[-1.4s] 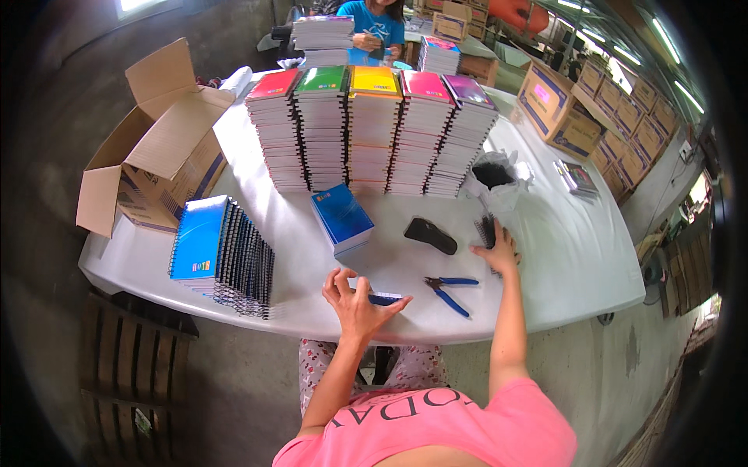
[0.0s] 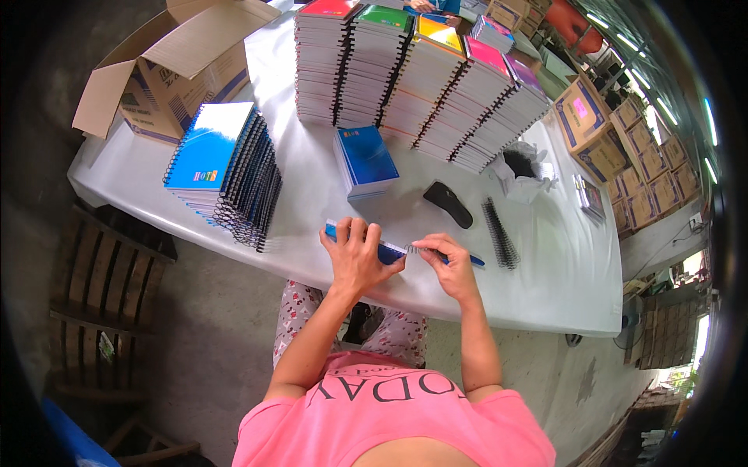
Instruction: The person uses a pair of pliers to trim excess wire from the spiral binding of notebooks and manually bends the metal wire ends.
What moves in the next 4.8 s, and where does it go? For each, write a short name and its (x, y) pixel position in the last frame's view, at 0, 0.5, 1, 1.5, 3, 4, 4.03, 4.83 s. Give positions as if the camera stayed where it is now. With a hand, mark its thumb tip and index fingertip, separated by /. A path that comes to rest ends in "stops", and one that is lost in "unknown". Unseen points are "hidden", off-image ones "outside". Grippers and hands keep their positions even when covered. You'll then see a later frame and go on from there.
blue notebook: (367, 243) (368, 244) (369, 248) (372, 251) (380, 257) (374, 252) (373, 249) (365, 229)
black spiral wire coil: (430, 252) (430, 263) (431, 279) (425, 267) (406, 274) (386, 241) (384, 239) (377, 220)
black rubber pad: (449, 203) (449, 203) (449, 203) (455, 224) (397, 257) (449, 212) stops
left hand: (397, 256)/(374, 236) (404, 259)/(374, 236) (399, 263)/(375, 242) (399, 264)/(369, 243) (390, 272)/(353, 226) (357, 230)/(353, 230) (355, 230)/(352, 229) (369, 237)/(360, 220)
right hand: (422, 253)/(416, 243) (417, 258)/(409, 249) (430, 243)/(422, 229) (446, 236)/(443, 217) (405, 257)/(391, 244) (485, 227)/(498, 215) (491, 228)/(502, 218) (438, 269)/(447, 240)

